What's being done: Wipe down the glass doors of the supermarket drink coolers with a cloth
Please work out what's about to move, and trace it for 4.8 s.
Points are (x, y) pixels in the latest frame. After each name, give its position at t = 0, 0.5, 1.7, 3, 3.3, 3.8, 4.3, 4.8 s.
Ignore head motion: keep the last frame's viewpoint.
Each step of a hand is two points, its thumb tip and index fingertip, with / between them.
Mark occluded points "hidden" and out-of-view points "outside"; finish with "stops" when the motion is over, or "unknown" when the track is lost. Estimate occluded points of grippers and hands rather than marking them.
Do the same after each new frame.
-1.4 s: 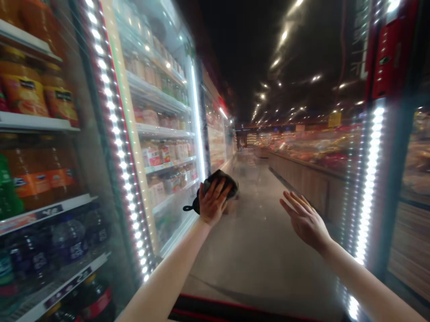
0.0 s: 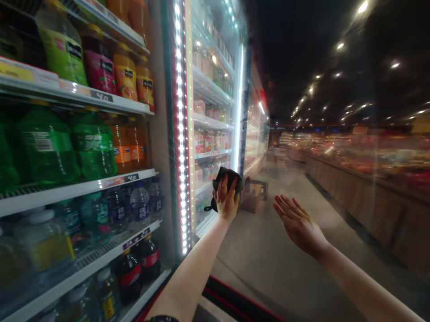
dark gray and yellow cleaning cloth: (227, 187) (213, 181) (182, 202) (215, 212) (230, 200) (242, 201) (259, 206) (266, 200)
left hand: (233, 194)/(233, 181) (221, 187)/(217, 175) (190, 204)/(189, 197) (223, 215)/(222, 203) (239, 209)/(238, 196) (249, 212)/(255, 199) (268, 217)/(278, 205) (278, 215)/(285, 201)
right hand: (288, 218)/(271, 205) (287, 219)/(271, 206) (283, 222)/(273, 208) (283, 220)/(273, 206) (284, 219)/(272, 204) (290, 223)/(275, 208) (311, 241)/(294, 227) (310, 239)/(298, 230)

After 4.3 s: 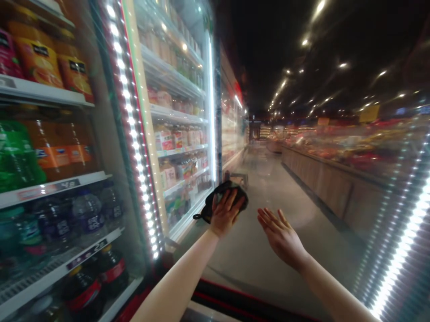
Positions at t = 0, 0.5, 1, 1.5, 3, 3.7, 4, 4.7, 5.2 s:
dark gray and yellow cleaning cloth: (225, 201) (232, 194) (231, 232) (209, 238) (150, 226) (158, 245) (171, 245) (191, 231) (210, 231)
left hand: (234, 210)/(242, 198) (244, 207)/(249, 193) (241, 245)/(247, 233) (212, 247)/(216, 234) (161, 229)/(158, 215) (164, 254)/(165, 239) (177, 241)/(170, 234) (200, 237)/(195, 225) (219, 242)/(219, 227)
right hand: (270, 228)/(255, 218) (270, 227)/(258, 219) (254, 255)/(248, 243) (240, 263)/(232, 253) (215, 267)/(213, 258) (220, 267)/(214, 258) (229, 268)/(220, 258) (241, 265)/(235, 257) (252, 265)/(243, 254)

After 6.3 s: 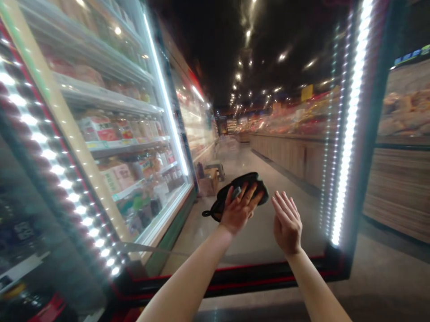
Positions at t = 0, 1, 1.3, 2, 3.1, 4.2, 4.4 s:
dark gray and yellow cleaning cloth: (240, 196) (282, 167) (290, 188) (319, 181) (295, 229) (255, 222) (220, 225)
left hand: (248, 209)/(259, 194) (292, 184)/(307, 167) (300, 198)/(318, 190) (329, 196)/(342, 182) (294, 229)/(311, 224) (255, 232)/(269, 223) (233, 232)/(232, 216)
right hand: (279, 213)/(272, 198) (318, 207)/(310, 193) (337, 208)/(325, 195) (381, 209)/(367, 200) (362, 210)/(352, 200) (304, 208)/(296, 204) (291, 209)/(284, 206)

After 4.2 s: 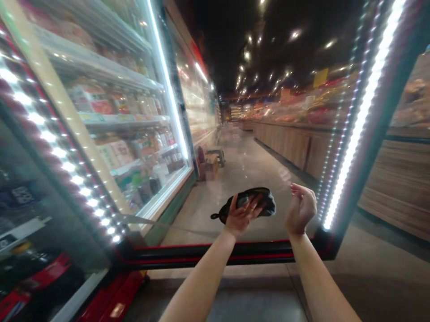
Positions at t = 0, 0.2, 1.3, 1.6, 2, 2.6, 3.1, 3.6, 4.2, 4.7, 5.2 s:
dark gray and yellow cleaning cloth: (249, 204) (214, 205) (185, 221) (184, 209) (187, 206) (175, 191) (161, 203) (139, 214) (112, 216) (141, 245) (155, 238)
left hand: (248, 213)/(263, 206) (226, 212)/(226, 197) (196, 220)/(188, 207) (191, 215)/(186, 200) (157, 237)/(153, 223) (156, 239)/(143, 226) (147, 243)/(134, 230) (130, 251)/(116, 239) (121, 263)/(110, 251) (117, 279)/(109, 262) (126, 280)/(118, 263)
right hand: (299, 192)/(291, 188) (285, 192)/(279, 189) (223, 215)/(217, 214) (204, 222)/(193, 213) (189, 215)/(171, 212) (176, 203)/(159, 199) (161, 214)/(143, 214) (134, 225)/(120, 227) (104, 233)/(82, 232) (133, 261)/(122, 266) (147, 252)/(133, 250)

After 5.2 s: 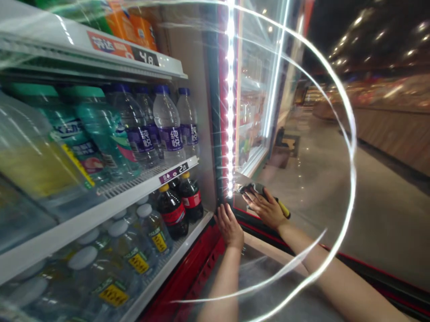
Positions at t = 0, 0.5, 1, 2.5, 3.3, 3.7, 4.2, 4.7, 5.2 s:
dark gray and yellow cleaning cloth: (263, 199) (295, 232) (306, 207) outside outside outside outside outside outside
left hand: (231, 221)/(227, 204) (236, 222)/(234, 204) (253, 216)/(254, 198) (320, 224)/(351, 214) (377, 248)/(427, 247) (389, 257)/outside (399, 254)/outside (382, 247)/outside (365, 239)/(410, 237)
right hand: (253, 207)/(243, 200) (286, 237)/(272, 236) (297, 220)/(282, 211) (423, 249)/(399, 228) outside outside outside outside outside

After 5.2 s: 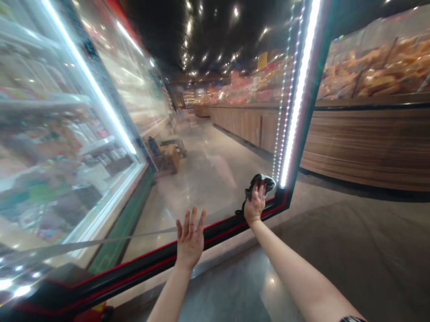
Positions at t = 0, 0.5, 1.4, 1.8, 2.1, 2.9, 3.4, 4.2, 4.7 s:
dark gray and yellow cleaning cloth: (258, 191) (243, 195) (210, 231) (228, 225) (212, 230) (193, 201) (167, 210) (148, 246) (121, 251)
left hand: (197, 229)/(205, 214) (186, 233)/(192, 218) (161, 250)/(164, 234) (163, 248)/(151, 234) (161, 247)/(147, 233) (149, 253)/(126, 239) (139, 258)/(109, 246) (127, 268)/(92, 260) (123, 275)/(82, 273)
right hand: (249, 198)/(252, 183) (240, 203)/(230, 193) (204, 245)/(191, 246) (226, 234)/(214, 239) (207, 245)/(196, 247) (182, 215)/(172, 199) (164, 221)/(141, 211) (149, 255)/(116, 272) (118, 265)/(80, 282)

